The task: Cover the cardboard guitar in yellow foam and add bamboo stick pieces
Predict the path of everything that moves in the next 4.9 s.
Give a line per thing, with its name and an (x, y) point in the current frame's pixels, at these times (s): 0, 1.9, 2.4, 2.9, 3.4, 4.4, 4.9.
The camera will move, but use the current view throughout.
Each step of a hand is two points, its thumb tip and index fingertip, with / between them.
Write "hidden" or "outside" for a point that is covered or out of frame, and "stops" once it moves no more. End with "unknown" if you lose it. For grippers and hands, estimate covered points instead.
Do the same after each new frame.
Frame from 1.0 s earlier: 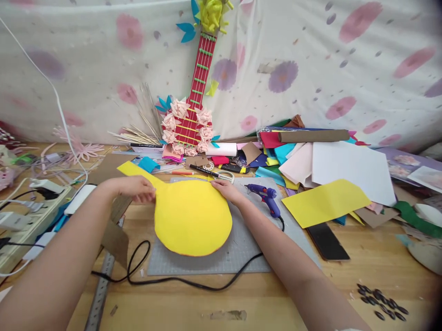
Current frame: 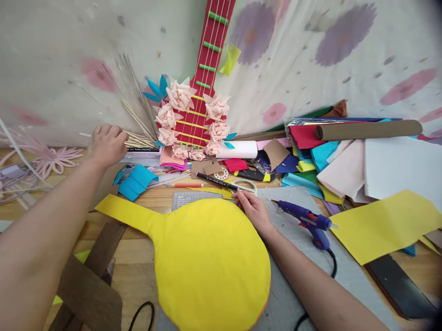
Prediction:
yellow foam-covered cardboard guitar: (207, 257) (207, 257) (207, 257) (207, 257) (207, 257) (207, 259) (196, 234)
bunch of bamboo sticks: (133, 140) hidden (226, 220) (299, 200) (274, 218) (268, 219) (253, 194)
right hand: (238, 192)/(232, 199) (240, 189)/(233, 197) (225, 195)/(225, 199) (287, 184)/(283, 188) (265, 230)/(270, 235) (253, 234)/(250, 231) (237, 208)/(242, 209)

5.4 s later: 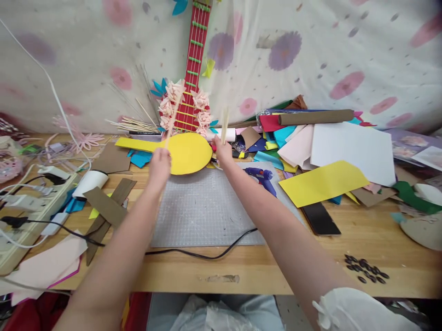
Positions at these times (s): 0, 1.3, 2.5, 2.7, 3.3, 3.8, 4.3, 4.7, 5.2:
bunch of bamboo sticks: (224, 136) (211, 173) (178, 183) (180, 183) (193, 181) (199, 194) (196, 215) (194, 210) (188, 202)
left hand: (173, 155)/(177, 160) (202, 188)/(198, 177) (184, 173)/(186, 176) (182, 173)/(187, 176) (199, 182)/(207, 182) (195, 172)/(195, 167) (212, 206)/(215, 200) (218, 199)/(217, 205) (207, 195)/(204, 198)
right hand: (214, 135)/(210, 142) (204, 189)/(204, 192) unknown

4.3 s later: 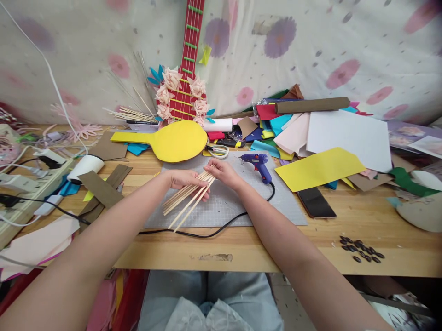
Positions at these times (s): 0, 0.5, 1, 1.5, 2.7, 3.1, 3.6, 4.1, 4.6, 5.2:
bunch of bamboo sticks: (189, 196) (188, 193) (182, 186) (180, 191) (179, 192) (179, 188) (181, 195) (186, 198) stops
white-handled scissors: (216, 151) (216, 151) (216, 151) (213, 149) (220, 173) (221, 178) (213, 181) (215, 184) (216, 183) (218, 181)
single bamboo stick: hidden hidden hidden hidden hidden (175, 195) (178, 197) (182, 202) stops
left hand: (205, 187)/(209, 182) (211, 181)/(211, 188) (201, 179)/(198, 182) (196, 176)/(192, 179) (192, 173)/(191, 175) (189, 167)/(188, 170) (193, 171)/(196, 172) (197, 175)/(195, 176) (199, 176)/(197, 177) (201, 175)/(200, 179)
right hand: (204, 166)/(209, 171) (204, 167)/(208, 170) (203, 170)/(205, 166) (217, 151)/(216, 146) (218, 181)/(221, 177) (216, 182)/(221, 183) (208, 181)/(210, 187) (208, 183)/(212, 190) (208, 184)/(215, 190) (217, 189)/(219, 190)

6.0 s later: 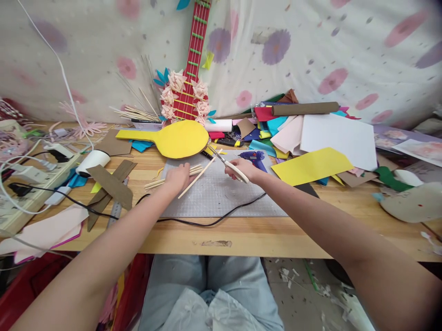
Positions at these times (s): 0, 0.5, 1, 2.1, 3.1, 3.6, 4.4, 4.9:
white-handled scissors: (229, 165) (224, 173) (223, 172) (218, 166) (227, 170) (230, 169) (226, 169) (223, 170)
single bamboo stick: (197, 177) (196, 182) (205, 168) (201, 161) (210, 164) (211, 164) (207, 165) (206, 163)
left hand: (196, 175)/(186, 170) (198, 165)/(198, 168) (208, 165)/(212, 168) (204, 161)/(203, 170) (214, 162)/(213, 170) (215, 163)/(214, 172) (214, 163)/(213, 171) (213, 159)/(213, 168)
right hand: (228, 173)/(229, 175) (220, 176)/(224, 178) (218, 176)/(221, 175) (215, 171)/(217, 169) (223, 173)/(227, 175) (225, 173)/(227, 172) (221, 174)/(224, 173) (219, 173)/(220, 172)

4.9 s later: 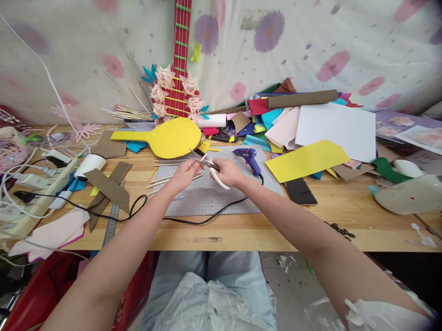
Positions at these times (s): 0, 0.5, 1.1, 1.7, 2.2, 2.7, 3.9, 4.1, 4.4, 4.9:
white-handled scissors: (213, 171) (222, 175) (230, 187) (230, 187) (230, 187) (228, 180) (206, 170) (207, 169) stops
single bamboo stick: (196, 165) (196, 168) (195, 172) (194, 173) (189, 170) (188, 168) (190, 163) stops
right hand: (210, 172)/(213, 171) (219, 177)/(221, 173) (203, 166)/(205, 169) (200, 166)/(206, 173) (223, 175)/(224, 171) (234, 185)/(236, 182) (196, 173)/(205, 172) (198, 173)/(208, 172) (202, 170)/(209, 169) (206, 170)/(210, 169)

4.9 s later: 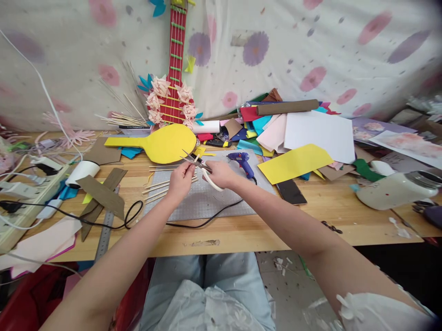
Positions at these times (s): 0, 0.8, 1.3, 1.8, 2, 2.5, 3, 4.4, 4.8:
white-handled scissors: (204, 171) (201, 172) (202, 172) (202, 172) (202, 171) (199, 172) (200, 172) (218, 187) (218, 187)
left hand: (193, 166)/(197, 170) (192, 167)/(194, 170) (190, 168)/(189, 177) (189, 167)/(192, 174) (189, 167)/(195, 171) (187, 166)/(190, 173) (190, 165)/(193, 172) (192, 171)/(192, 177) (190, 165)/(190, 170)
right hand: (202, 174)/(206, 173) (199, 174)/(204, 174) (200, 175)/(204, 173) (200, 175)/(204, 173) (200, 175)/(203, 172) (198, 173)/(204, 173) (198, 175)/(203, 173) (191, 168)/(195, 173) (192, 160)/(197, 168)

